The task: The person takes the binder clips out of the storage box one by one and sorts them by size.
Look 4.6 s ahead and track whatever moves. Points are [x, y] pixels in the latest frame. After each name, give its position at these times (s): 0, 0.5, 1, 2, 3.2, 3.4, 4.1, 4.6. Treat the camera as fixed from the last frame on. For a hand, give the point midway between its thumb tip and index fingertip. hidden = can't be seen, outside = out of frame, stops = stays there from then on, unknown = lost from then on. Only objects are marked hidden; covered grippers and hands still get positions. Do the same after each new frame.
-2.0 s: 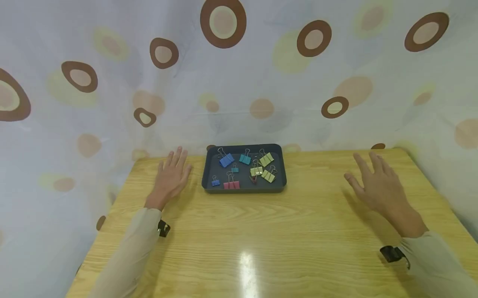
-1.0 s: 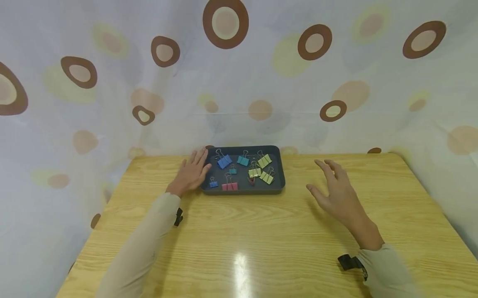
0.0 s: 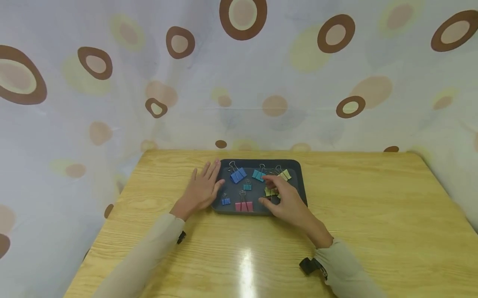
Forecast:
dark gray plastic tray: [257, 184] [259, 195] stops
large pink binder clip: [244, 207] [244, 207] [238, 223] [250, 205] [306, 174] [313, 172] [319, 177] [321, 177]
right hand: [265, 187] [246, 206] [246, 215] [253, 200] [310, 170] [318, 169] [324, 173] [326, 173]

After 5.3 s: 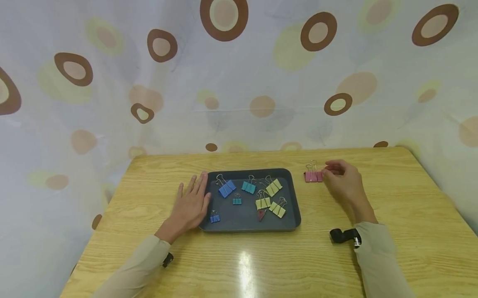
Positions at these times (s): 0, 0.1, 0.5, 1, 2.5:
right hand: [325, 166] [327, 165] [316, 164] [294, 171] [270, 186]

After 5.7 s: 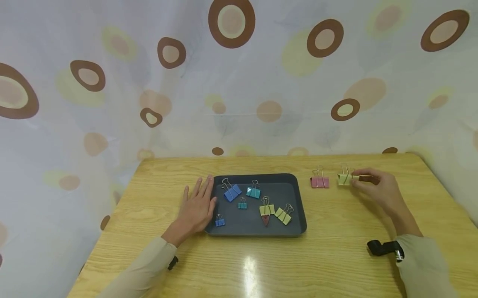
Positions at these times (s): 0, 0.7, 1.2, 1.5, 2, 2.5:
right hand: [352, 177] [350, 177] [350, 176] [358, 172] [343, 172] [307, 186]

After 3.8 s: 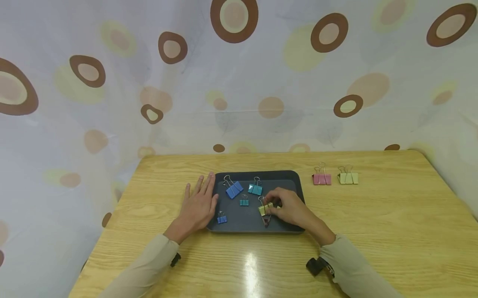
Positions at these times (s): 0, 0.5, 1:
medium yellow binder clip: [265, 209] [267, 200] [280, 199]
right hand: [270, 205] [271, 198] [283, 196]

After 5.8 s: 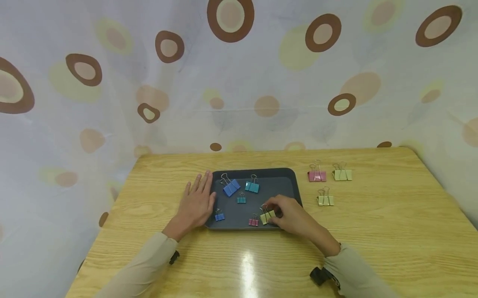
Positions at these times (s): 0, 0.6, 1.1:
medium yellow binder clip: [268, 217] [269, 212] [277, 207]
right hand: [270, 212] [273, 209] [281, 204]

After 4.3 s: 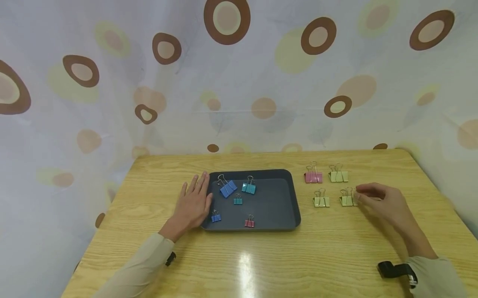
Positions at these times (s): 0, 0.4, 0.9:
right hand: [357, 191] [347, 186] [322, 188]

